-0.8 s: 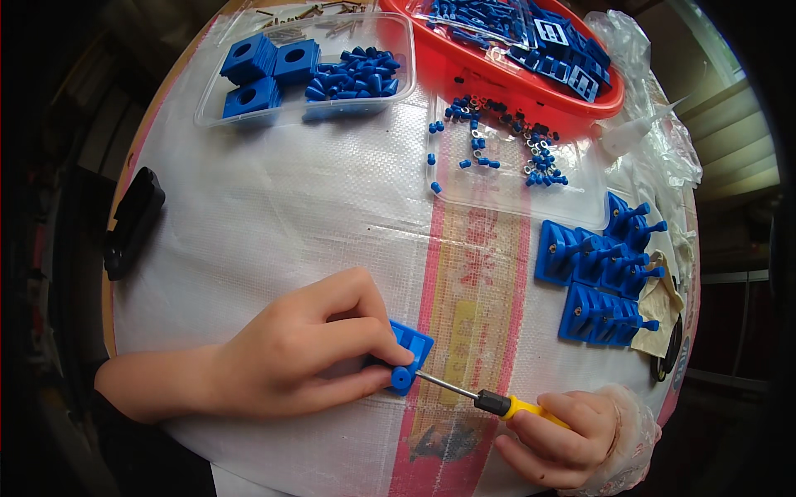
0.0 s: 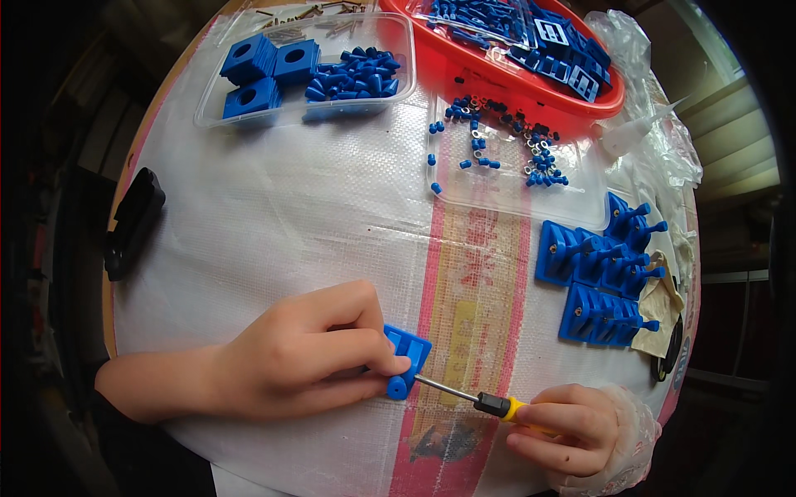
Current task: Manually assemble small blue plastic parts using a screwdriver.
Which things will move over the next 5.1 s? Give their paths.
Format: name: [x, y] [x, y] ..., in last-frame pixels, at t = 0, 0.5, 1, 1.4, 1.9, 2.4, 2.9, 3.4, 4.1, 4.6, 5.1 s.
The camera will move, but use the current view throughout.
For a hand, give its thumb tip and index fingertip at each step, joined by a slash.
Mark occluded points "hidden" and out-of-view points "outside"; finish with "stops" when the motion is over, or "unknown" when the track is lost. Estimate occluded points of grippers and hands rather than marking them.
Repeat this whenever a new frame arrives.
blue plastic base with lever: [403, 359] [409, 362] [408, 368] [402, 367] [404, 366] [399, 373] [400, 380] [398, 386] [402, 389] [397, 394] [398, 397]
yellow and black screwdriver: [500, 406] [504, 410] [502, 413] [505, 414] [509, 415] [502, 422] [505, 416] [498, 419] [497, 419] [494, 423] [492, 424]
left hand: [388, 394]/[395, 372] [387, 390]/[408, 369] [391, 391]/[405, 367] [393, 380]/[390, 355] [398, 374]/[395, 343] [381, 361]/[395, 319] [400, 408]/[430, 321] [398, 404]/[410, 330] [400, 396]/[442, 335] [399, 403]/[433, 344] [393, 402]/[408, 350]

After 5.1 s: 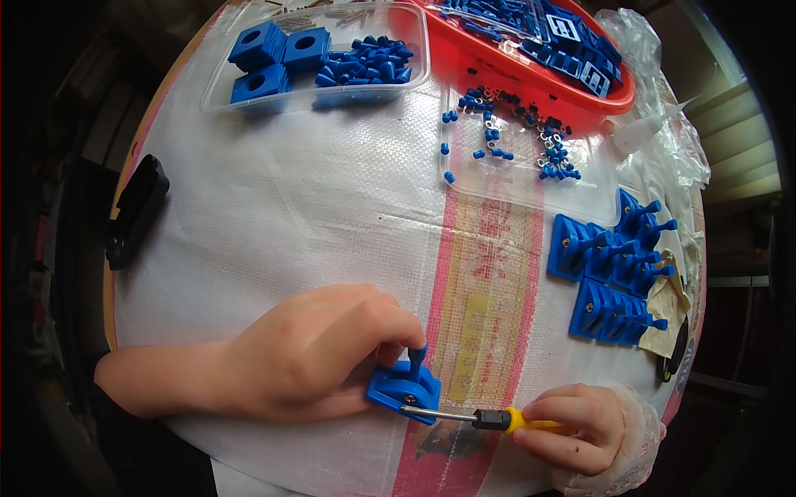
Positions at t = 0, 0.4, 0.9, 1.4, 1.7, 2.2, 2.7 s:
blue plastic base with lever: [404, 391] [405, 393] [402, 385] [404, 364] stops
yellow and black screwdriver: [498, 420] [497, 421] [499, 418] [513, 420] stops
left hand: [398, 397]/[416, 343] [393, 391]/[404, 343] [402, 391]/[406, 337] [391, 382]/[381, 311] [395, 379]/[381, 331] [396, 371]/[356, 356] [391, 370]/[411, 344]
right hand: [525, 437]/[515, 433] [524, 441]/[513, 433] [532, 438]/[517, 435] [538, 443]/[561, 441] [536, 446]/[580, 442] [529, 437]/[544, 455] [539, 443]/[559, 443]

